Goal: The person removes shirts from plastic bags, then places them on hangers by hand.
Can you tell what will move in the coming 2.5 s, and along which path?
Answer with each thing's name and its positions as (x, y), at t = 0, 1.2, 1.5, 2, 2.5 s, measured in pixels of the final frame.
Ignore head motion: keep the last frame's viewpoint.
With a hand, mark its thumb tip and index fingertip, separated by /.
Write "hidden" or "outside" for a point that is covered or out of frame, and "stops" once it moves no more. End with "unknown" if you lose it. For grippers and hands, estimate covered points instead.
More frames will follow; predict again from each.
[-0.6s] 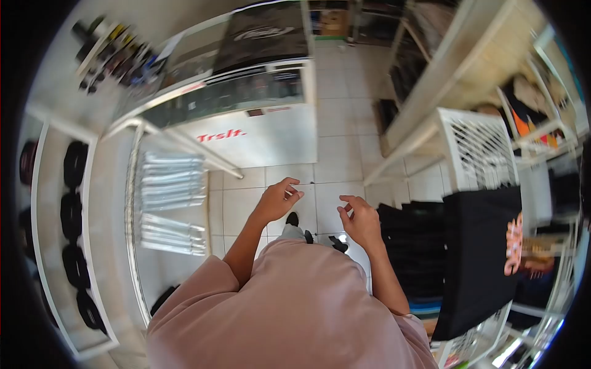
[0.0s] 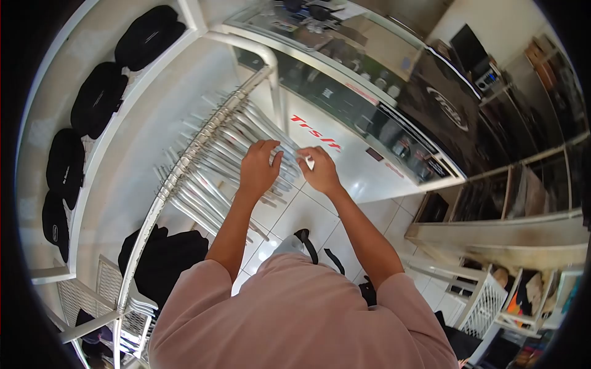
white hanger with red label: hidden (413, 225) (432, 324) outside outside
left hand: (280, 154)/(277, 145) (392, 219)/(403, 209) (424, 319)/(433, 312) (422, 360)/(432, 366) (430, 361)/(434, 367)
right hand: (300, 160)/(300, 153) (415, 264)/(427, 257) (419, 335)/(435, 336) outside outside

